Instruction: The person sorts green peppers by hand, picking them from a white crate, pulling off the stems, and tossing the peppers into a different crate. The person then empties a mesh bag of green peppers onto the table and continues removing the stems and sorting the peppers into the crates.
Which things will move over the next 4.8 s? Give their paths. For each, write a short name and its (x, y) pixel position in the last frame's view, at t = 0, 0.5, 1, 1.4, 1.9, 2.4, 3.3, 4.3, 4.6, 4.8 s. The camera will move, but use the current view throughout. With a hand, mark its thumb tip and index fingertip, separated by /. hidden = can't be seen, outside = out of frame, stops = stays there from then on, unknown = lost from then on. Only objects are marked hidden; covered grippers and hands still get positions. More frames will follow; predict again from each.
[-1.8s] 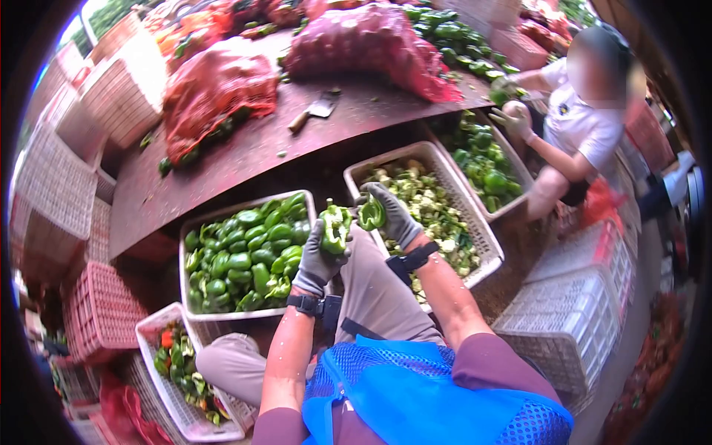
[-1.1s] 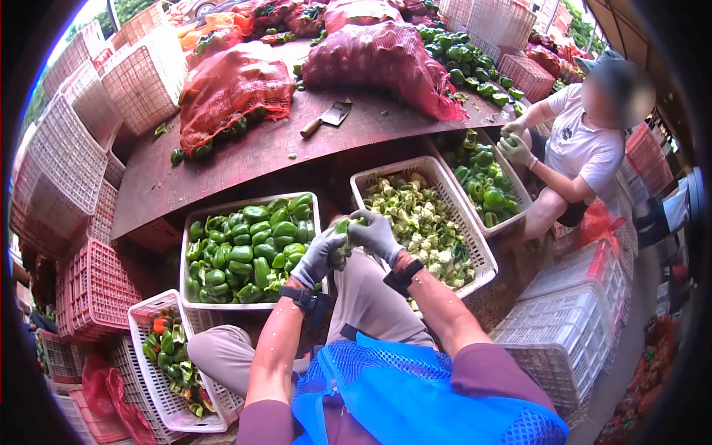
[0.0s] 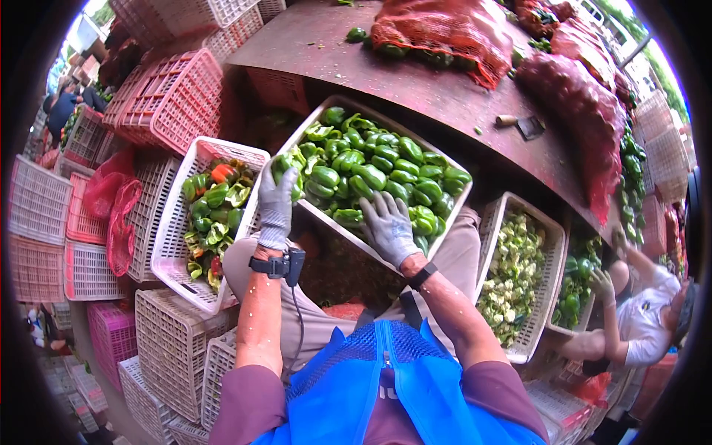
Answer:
green bell pepper: (288, 176) (300, 131) hidden hidden hidden hidden hidden hidden hidden hidden
green bell pepper: hidden hidden hidden hidden (391, 100) (357, 189) (348, 214) (365, 171) (351, 182) (354, 187)
left hand: (292, 167)/(283, 156) (306, 143)/(292, 123) (316, 155)/(308, 131) (315, 158)/(306, 133) (325, 134)/(324, 125) (335, 186)/(348, 180) (344, 212)/(346, 193) (336, 163)/(332, 165) (358, 187)/(356, 189) (363, 200)/(357, 187)
right hand: (367, 225)/(369, 204) (351, 227)/(356, 201) (415, 124)/(419, 113) (431, 47)/(449, 47) (394, 119)/(403, 88) (346, 187)/(350, 174) (390, 157)/(375, 159) (383, 148)/(372, 148) (358, 168)/(354, 163) (359, 166)/(351, 168)

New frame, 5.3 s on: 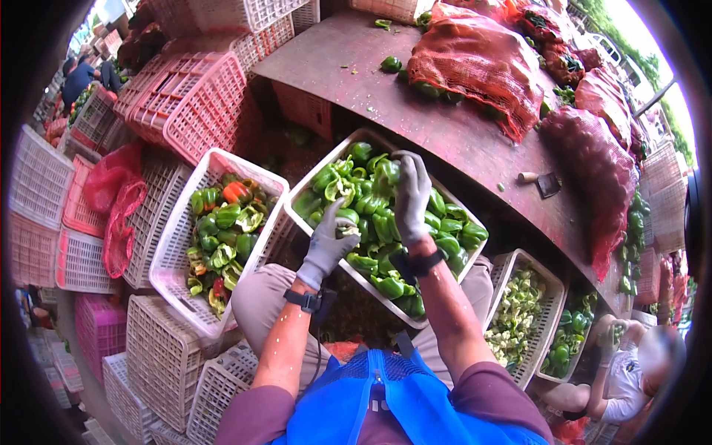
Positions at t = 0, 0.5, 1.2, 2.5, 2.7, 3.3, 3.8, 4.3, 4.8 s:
green bell pepper: hidden hidden hidden (395, 240) (388, 247) (369, 265) (342, 242) (358, 246) (359, 275)
left hand: (357, 238)/(341, 198) (397, 234)/(392, 200) (379, 203)/(371, 173) (376, 244)/(384, 238) (367, 245)/(375, 245) (370, 273)/(374, 248) (334, 248)/(336, 219) (361, 263)/(355, 225) (361, 270)/(370, 263)
right hand: (395, 167)/(390, 160) (377, 220)/(379, 199) (460, 152)/(464, 148) (392, 256)/(411, 223) (385, 256)/(396, 235) (398, 211)/(391, 215) (368, 195)/(380, 169) (361, 259)/(362, 245) (367, 295)/(372, 267)

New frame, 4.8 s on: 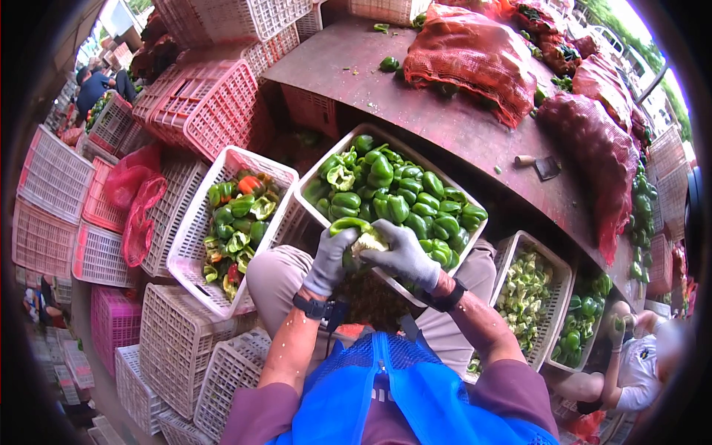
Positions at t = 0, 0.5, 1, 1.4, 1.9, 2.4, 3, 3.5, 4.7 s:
green bell pepper: (355, 237) (358, 219) (371, 210) (376, 211) (356, 201) (328, 201) (362, 217) (344, 200) hidden
left hand: (356, 232)/(365, 228) (355, 216)/(352, 210) (374, 212)/(374, 199) (376, 209)/(374, 197) (355, 197)/(351, 194) (336, 202)/(337, 195) (375, 226)/(375, 212) (360, 202)/(351, 194) (351, 172)/(349, 152)
right hand: (362, 254)/(367, 231) (369, 219)/(372, 214) (375, 232)/(378, 212) (379, 239)/(384, 218) (366, 226)/(375, 216) (376, 197)/(369, 197) (379, 229)/(380, 206) (401, 209)/(415, 189) (354, 139)/(359, 119)

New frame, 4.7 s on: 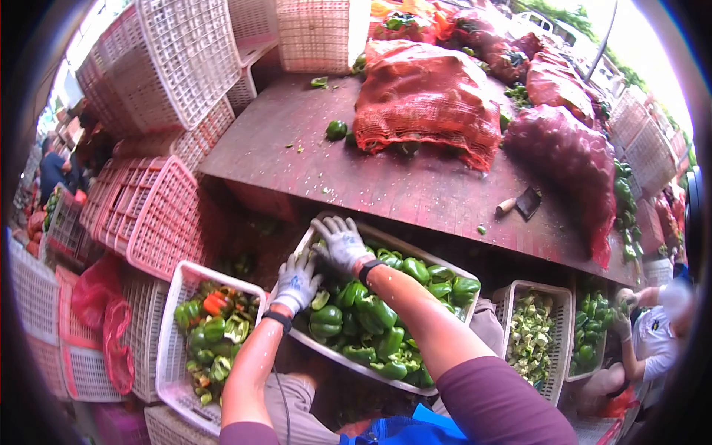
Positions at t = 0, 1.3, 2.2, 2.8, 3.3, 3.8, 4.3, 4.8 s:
green bell pepper: hidden hidden (382, 269) (381, 321) (365, 314) (348, 348) (381, 377) (372, 326)
left hand: (322, 279)/(314, 255) (335, 282)/(322, 250) (410, 308)/(390, 286) (422, 390)/(400, 369) (384, 361)/(375, 343) (372, 386)/(390, 364) (407, 401)/(414, 386) (405, 359)/(404, 342)
right hand: (316, 247)/(317, 219) (401, 112)/(414, 105) (416, 284)/(399, 269) (420, 358)/(410, 348) (399, 343)/(407, 339) (382, 317)/(383, 294) (413, 390)/(405, 377) (486, 335)/(486, 324)

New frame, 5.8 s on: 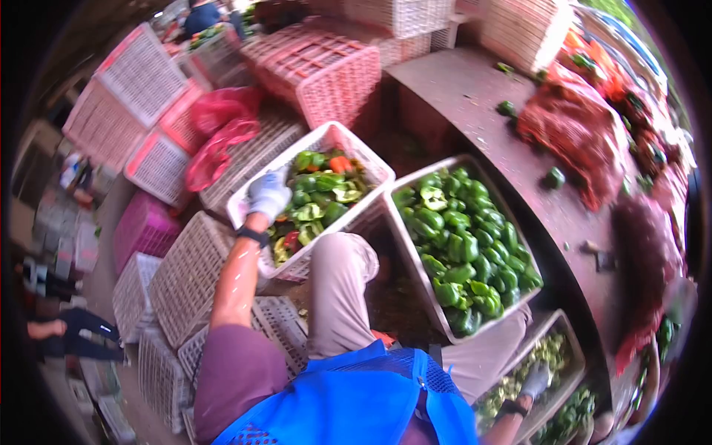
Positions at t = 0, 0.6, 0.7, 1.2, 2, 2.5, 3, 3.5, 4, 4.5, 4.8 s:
green bell pepper: (278, 191) (252, 213) stops
green bell pepper: (553, 178) (553, 178) (553, 178) (553, 178) (545, 173) (473, 261) (492, 262) (475, 250) (526, 255) hidden hidden
green bell pepper: hidden (463, 211) (465, 214) (453, 182) hidden hidden hidden hidden hidden hidden hidden
left hand: (289, 185)/(290, 170) (474, 196)/(484, 201) (468, 189)/(477, 200) (465, 180)/(459, 169) (477, 217)/(481, 194) (465, 255)/(467, 257) (450, 263)/(455, 252) (467, 251)/(464, 247) (457, 270)/(457, 266) (542, 346)/(556, 328) (489, 261)/(498, 237)
right hand: (537, 363)/(541, 362) (545, 363)/(550, 359) (544, 361)/(549, 357) (554, 336)/(558, 329) (537, 171)/(547, 168) (481, 254)/(486, 244) (501, 246)/(491, 246) (493, 240)/(488, 233) (513, 255)/(517, 250) (489, 274)/(508, 258) (488, 271)/(505, 257)

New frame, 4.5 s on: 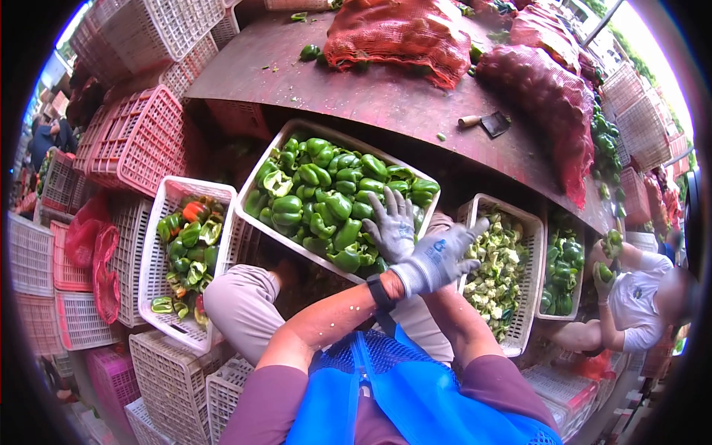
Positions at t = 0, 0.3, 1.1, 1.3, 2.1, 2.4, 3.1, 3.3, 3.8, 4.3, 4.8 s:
green bell pepper: hidden hidden hidden hidden hidden hidden hidden hidden hidden (392, 109) (340, 182)
orange-red mesh bag of green peppers: (398, 36) (398, 36) (398, 36) (398, 36) (398, 36) (398, 36) (398, 36) (403, 17) (400, 23) stops
left hand: (466, 256)/(470, 228) (359, 207)/(351, 180) (353, 218)/(349, 193) (353, 217)/(349, 193) (344, 183)/(332, 160) (334, 164)/(327, 140) (330, 153)/(325, 132) (331, 153)/(325, 133) unknown
right hand: (368, 219)/(376, 192) (368, 215)/(377, 190) (405, 256)/(408, 247) (409, 254)/(412, 249) (336, 154)/(344, 133) (334, 148)/(344, 134) (415, 78)/(415, 71) (413, 50)/(412, 40) (400, 45)/(408, 36) (396, 102)/(401, 98) (336, 168)/(343, 163)

